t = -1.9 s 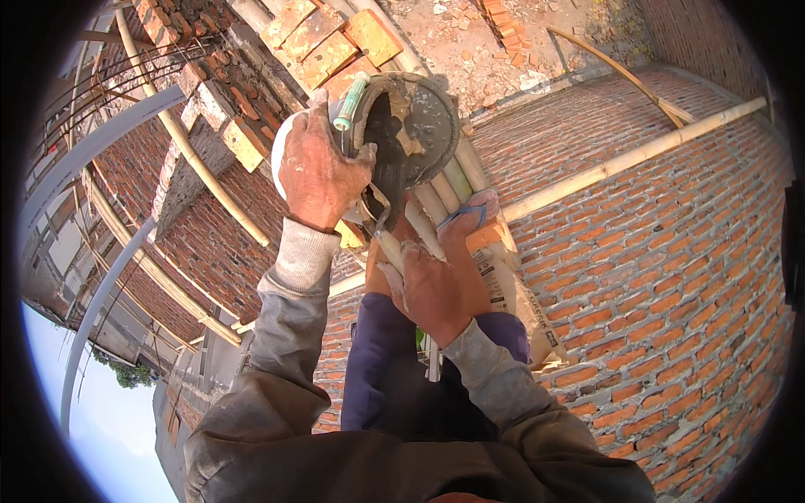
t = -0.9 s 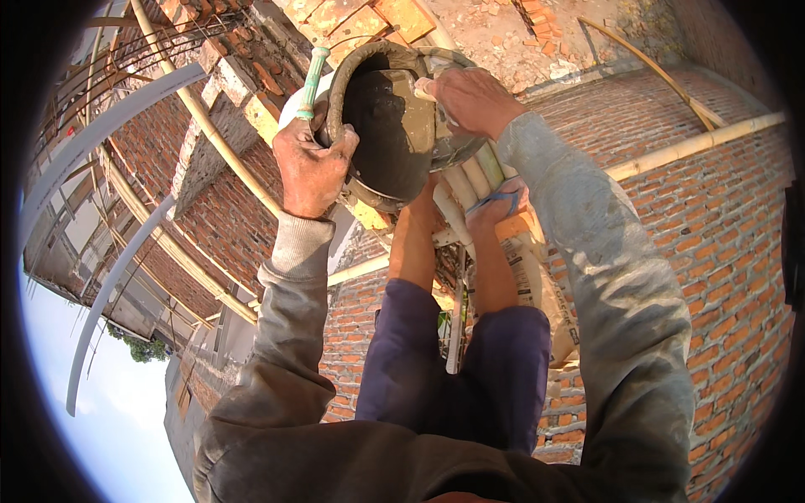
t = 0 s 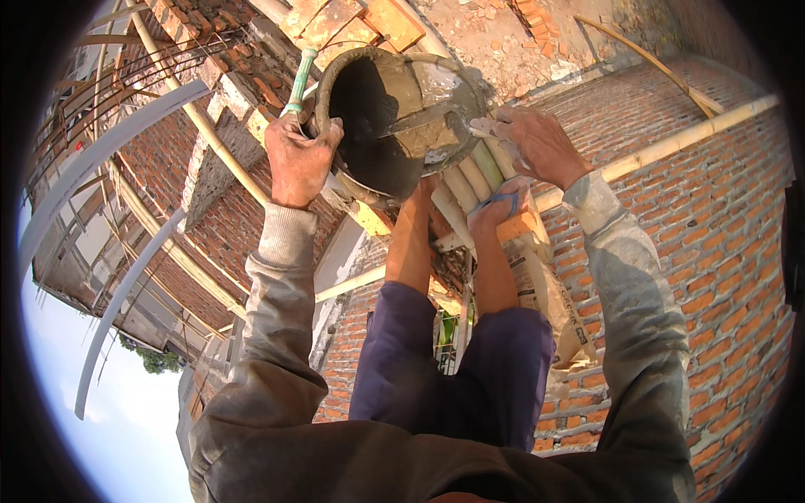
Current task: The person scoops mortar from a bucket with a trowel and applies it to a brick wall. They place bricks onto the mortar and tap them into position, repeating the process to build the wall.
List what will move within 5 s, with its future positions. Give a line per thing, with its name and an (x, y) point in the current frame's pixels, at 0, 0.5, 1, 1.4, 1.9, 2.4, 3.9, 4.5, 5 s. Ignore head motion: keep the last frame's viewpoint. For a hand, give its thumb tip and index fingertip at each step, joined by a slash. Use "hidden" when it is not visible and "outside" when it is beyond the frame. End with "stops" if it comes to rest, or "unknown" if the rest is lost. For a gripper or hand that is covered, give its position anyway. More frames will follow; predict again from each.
white mortar bucket with green handle grip: (377, 123) (362, 129) (343, 132) (327, 119) (344, 127) (349, 131) (374, 129) (348, 138) (349, 106)
steel trowel with wooden handle: (430, 126) (422, 109) (402, 119) (375, 109) (365, 116) (353, 160) (415, 141) (432, 121) (412, 122)
left hand: (337, 120)/(328, 101) (325, 131)/(316, 111) (295, 140)/(286, 122) (270, 141)/(257, 115) (284, 160)/(267, 126) (294, 163)/(280, 125) (346, 159)/(333, 143) (338, 198)/(334, 193) (327, 157)/(330, 150)
right hand: (512, 143)/(482, 121) (469, 136)/(463, 110) (478, 169)/(449, 124) (412, 181)/(409, 169) (403, 189)/(384, 139) (409, 199)/(382, 161) (452, 195)/(437, 172) (458, 184)/(458, 150) (474, 157)/(463, 124)

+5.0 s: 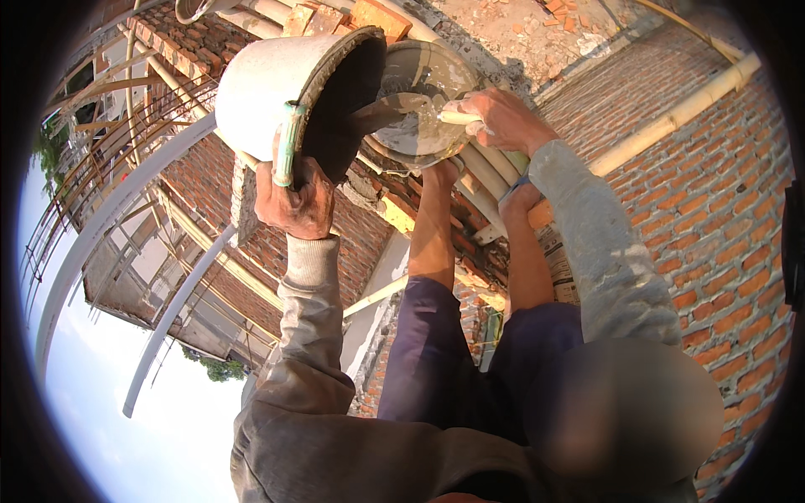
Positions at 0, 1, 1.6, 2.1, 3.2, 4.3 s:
white mortar bucket with green handle grip: (302, 107) (304, 90) outside (521, 12) hidden hidden
steel trowel with wooden handle: (400, 111) (404, 124) (580, 138) (525, 116) (411, 118) (385, 112)
left hand: (295, 157)/(291, 150) (283, 140)/(272, 123) outside (479, 235)/(466, 223) (453, 249)/(456, 247) (478, 239)/(478, 239)
right hand: (473, 134)/(454, 102) (467, 170)/(467, 144) (571, 217)/(567, 219) (576, 210)/(575, 185) (436, 128)/(437, 128) (437, 133)/(424, 128)

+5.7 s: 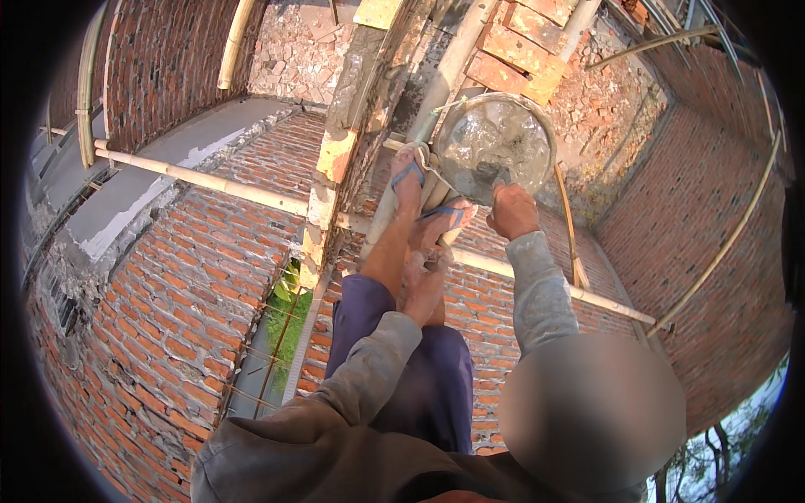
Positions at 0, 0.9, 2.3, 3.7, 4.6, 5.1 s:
steel trowel with wooden handle: (493, 177) (528, 166) (481, 187) (530, 196) (516, 186) (533, 164)
left hand: (444, 257)/(441, 255) (310, 352)/(305, 350) (342, 353)/(339, 352) (394, 187)/(385, 182) (324, 386)/(321, 380) (378, 220)/(373, 213)
right hand: (492, 209)/(498, 197) (540, 241)/(548, 225) (502, 198)/(504, 194) (528, 227)/(541, 218) (522, 216)/(530, 219) (553, 236)/(564, 222)

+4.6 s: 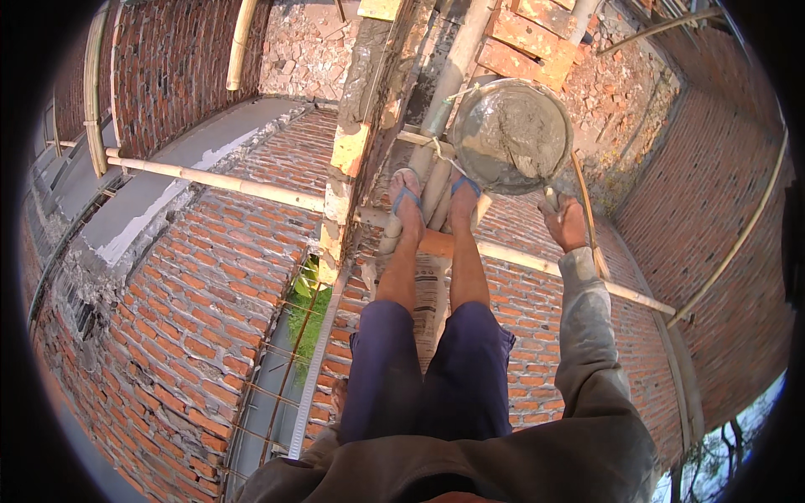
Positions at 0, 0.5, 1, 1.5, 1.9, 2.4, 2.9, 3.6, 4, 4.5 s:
steel trowel with wooden handle: (533, 174) (550, 150) (537, 178) (565, 159) (461, 112) (350, 110) (341, 103) (326, 86) (335, 95) (327, 77)
left hand: (343, 381)/(341, 376) (395, 213)/(390, 206) (407, 179)/(400, 173) (370, 351)/(367, 345) (308, 186)/(310, 179) (312, 117)/(323, 114) (297, 184)/(303, 172) (403, 220)/(415, 209) (393, 216)/(403, 205) (408, 211)/(402, 197)
right hand: (541, 204)/(550, 207) (573, 224)/(584, 209) (540, 195)/(555, 188) (599, 201)/(609, 204) (512, 116)/(532, 99) (363, 82)/(351, 68) (393, 88)/(366, 75) (344, 57)/(338, 51) (353, 62)/(342, 58) (354, 38)/(338, 27)

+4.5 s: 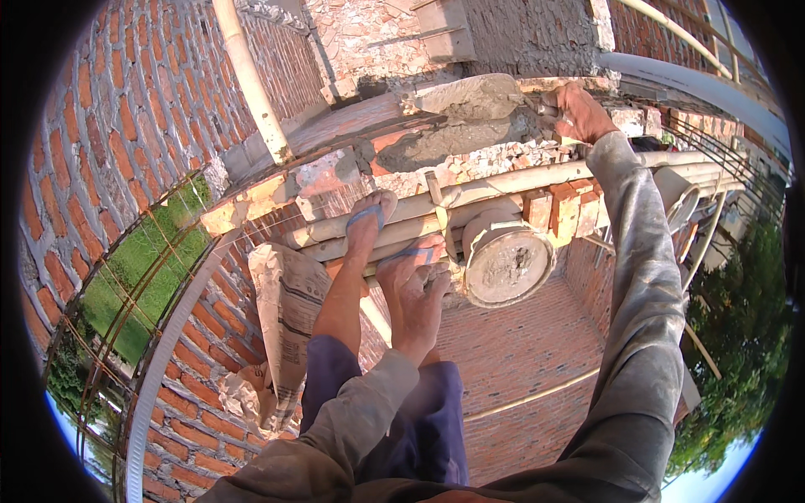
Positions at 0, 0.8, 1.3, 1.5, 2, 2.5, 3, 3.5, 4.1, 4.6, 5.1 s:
steel trowel with wooden handle: (484, 98) (424, 242) (478, 173) (496, 168) (394, 183) (399, 158) (406, 171) (396, 169) (429, 156) (456, 146) (450, 210)
left hand: (447, 280)/(437, 257) (369, 242)/(366, 234) (364, 236)/(355, 224) (369, 238)/(360, 226) (361, 248)/(343, 228) (370, 251)/(356, 230) (384, 255)/(378, 236) (390, 250)/(384, 234) (396, 258)/(397, 246) (407, 257)/(403, 236) (406, 269)/(401, 244)
right hand: (549, 126)/(550, 103) (402, 294)/(400, 291) (476, 192)/(470, 193) (490, 200)/(479, 198) (343, 195)/(356, 200) (350, 171)/(357, 174) (362, 189)/(369, 187) (354, 182)/(357, 183) (385, 169)/(386, 172) (412, 157)/(415, 158) (409, 230)/(412, 235)

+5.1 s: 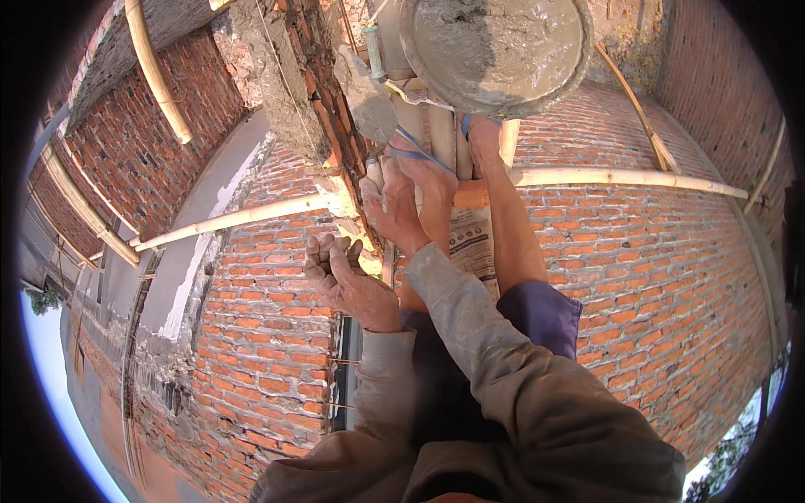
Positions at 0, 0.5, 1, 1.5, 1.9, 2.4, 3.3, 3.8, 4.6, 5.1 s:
steel trowel with wooden handle: (369, 111) (332, 130) (346, 154) (331, 135) (358, 147) (396, 201) (204, 59) (245, 128) (270, 86) (250, 52)
left hand: (339, 253)/(328, 236) (383, 338)/(371, 325) (392, 333)/(372, 320) (400, 328)/(379, 318) (404, 325)/(384, 315) (406, 328)/(382, 314) (439, 259)/(415, 243) (419, 263)/(400, 250) (441, 254)/(431, 247) (442, 235)/(419, 216)
right hand: (366, 178)/(376, 173) (326, 196)/(335, 188) (337, 236)/(351, 209) (318, 219)/(329, 196) (340, 233)/(352, 222) (405, 263)/(416, 255) (188, 36)/(191, 32) (231, 96)/(225, 96) (284, 19)/(268, 34) (358, 72)/(361, 50)

